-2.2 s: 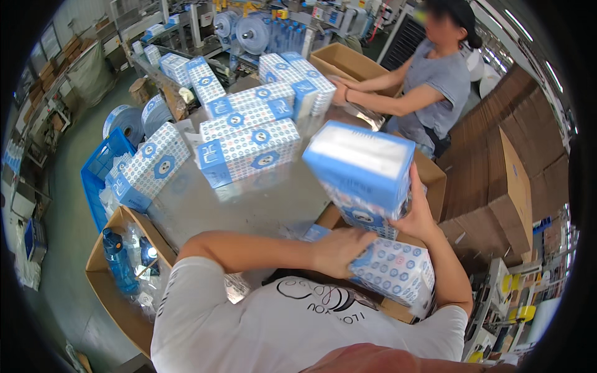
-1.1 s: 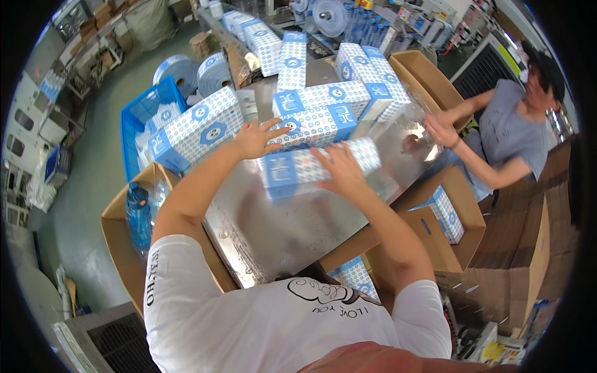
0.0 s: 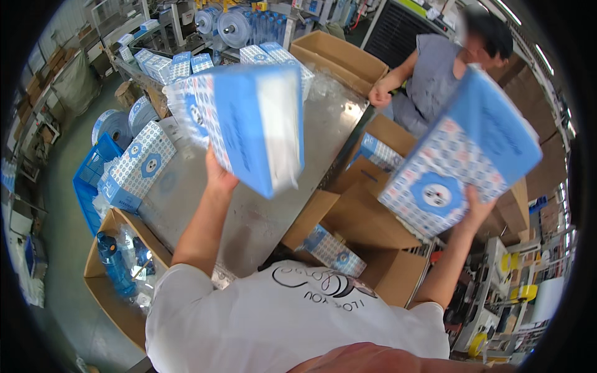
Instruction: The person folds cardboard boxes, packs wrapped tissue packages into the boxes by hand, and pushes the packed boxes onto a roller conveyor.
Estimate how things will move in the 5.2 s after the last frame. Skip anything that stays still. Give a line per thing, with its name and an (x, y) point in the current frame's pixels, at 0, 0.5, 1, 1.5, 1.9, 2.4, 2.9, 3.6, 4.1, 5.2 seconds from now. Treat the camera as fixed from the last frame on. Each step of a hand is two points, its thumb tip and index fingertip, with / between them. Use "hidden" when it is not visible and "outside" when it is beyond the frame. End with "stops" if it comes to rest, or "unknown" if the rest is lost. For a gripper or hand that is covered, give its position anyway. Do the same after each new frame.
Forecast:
blue and white tissue package: (457, 159) (406, 212) (335, 241) hidden hidden hidden hidden hidden (339, 237) hidden
blue and white tissue package: (243, 126) (337, 268) (322, 251) stops
small clear plastic hook: hidden hidden hidden hidden hidden (227, 246) (229, 241) (177, 236) (347, 224) hidden
small clear plastic hook: hidden hidden hidden hidden hidden hidden (151, 208) (160, 208) (319, 199) hidden
left hand: (217, 133)/(233, 125) (323, 272)/(336, 256) (277, 202)/(281, 193) (213, 274)/(206, 263) (233, 277)/(229, 266) (153, 234)/(151, 233) (165, 215)/(162, 212) (172, 215)/(166, 211) (315, 211)/(318, 207) (201, 169)/(188, 139)
right hand: (467, 186)/(491, 175) (413, 243)/(438, 220) (338, 239)/(330, 219) (256, 267)/(250, 261) (186, 251)/(179, 234) (193, 222)/(194, 214) (235, 247)/(226, 240) (183, 241)/(179, 233) (346, 227)/(347, 222) (272, 124)/(276, 108)

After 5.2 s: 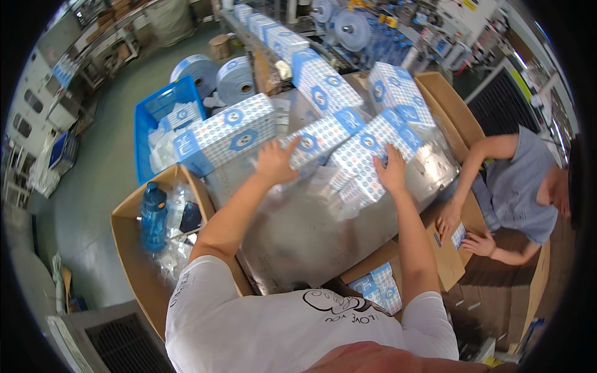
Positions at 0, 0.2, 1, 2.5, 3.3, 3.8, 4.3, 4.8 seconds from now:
cardboard box: (387, 275) (387, 275) (387, 275) (396, 306) (427, 327) (431, 327) (454, 359) (451, 369)
blue and white tissue package: (322, 137) (310, 179) (347, 171) (356, 306) hidden hidden hidden hidden
blue and white tissue package: (373, 157) (385, 173) (443, 255) (399, 286) (399, 286) hidden hidden hidden
left hand: (296, 174)/(295, 137) (307, 247)/(303, 206) (316, 147)/(336, 145) (383, 242)/(376, 242) (389, 311)/(404, 295) (405, 295)/(415, 273) (435, 337)/(442, 319) (374, 304)/(378, 293)
right hand: (380, 159)/(390, 146) (374, 167)/(382, 154) (468, 277)/(463, 257) (415, 340)/(414, 341) (427, 323)/(450, 317) (420, 329)/(431, 324) (441, 345)/(451, 344) outside

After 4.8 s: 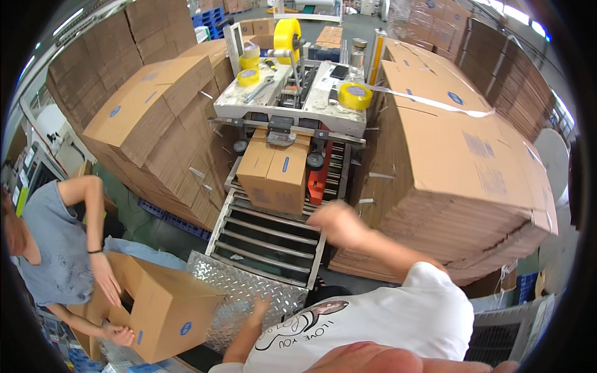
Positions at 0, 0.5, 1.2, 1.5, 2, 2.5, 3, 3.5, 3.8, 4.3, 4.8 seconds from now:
cardboard box: (471, 154) (491, 172) (418, 304) (278, 319) (224, 345) (213, 332) (217, 334) (219, 340) (224, 345) (231, 329) (245, 316)
left hand: (271, 292)/(260, 289) (258, 325)/(257, 326) (251, 314)/(227, 303) (215, 342)/(202, 347) (174, 357)/(157, 370) (196, 334)/(162, 333) (199, 331)/(210, 321) (200, 349)/(183, 347) outside (200, 362)/(207, 348) (241, 352)/(227, 354)
right hand: (327, 224)/(319, 223) (413, 174)/(416, 171) outside (383, 277)/(398, 230) (255, 265)/(274, 247) (234, 260)/(246, 244) (264, 326)/(242, 310) (224, 295)/(209, 280) (263, 283)/(266, 292) (249, 342)/(233, 332) (260, 269)/(246, 252)

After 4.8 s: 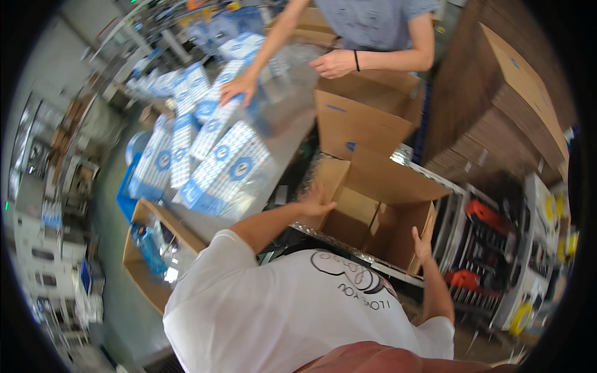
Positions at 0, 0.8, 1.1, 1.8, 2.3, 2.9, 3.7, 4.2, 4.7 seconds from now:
cardboard box: (378, 213) (350, 198) stops
blue and white tissue package: (184, 151) (193, 172) (198, 180) (189, 160) (163, 162) (322, 214) hidden hidden hidden
blue and white tissue package: (224, 168) (216, 158) (202, 146) (238, 143) (231, 136) (307, 118) (316, 202) stops
blue and white tissue package: hidden (193, 129) (193, 129) (193, 129) (193, 129) (193, 129) (199, 141) (202, 175) (204, 117)
blue and white tissue package: hidden (165, 93) (165, 93) (165, 93) (165, 93) (165, 93) (248, 103) (254, 104) (303, 33)
left hand: (332, 202)/(324, 185) (200, 178)/(183, 167) (211, 200)/(203, 178) (175, 180)/(164, 163) (141, 169)/(152, 156) (316, 224)/(338, 200) (201, 150)/(190, 127) (205, 174)/(213, 153) (188, 122)/(200, 114)
right hand: (416, 228)/(430, 214) (232, 167)/(243, 142) (216, 150)/(215, 129) (240, 143)/(242, 116) (234, 158)/(209, 152) (341, 143)/(347, 102) (251, 109)/(244, 86) (256, 113)/(245, 87) (370, 75)/(386, 52)

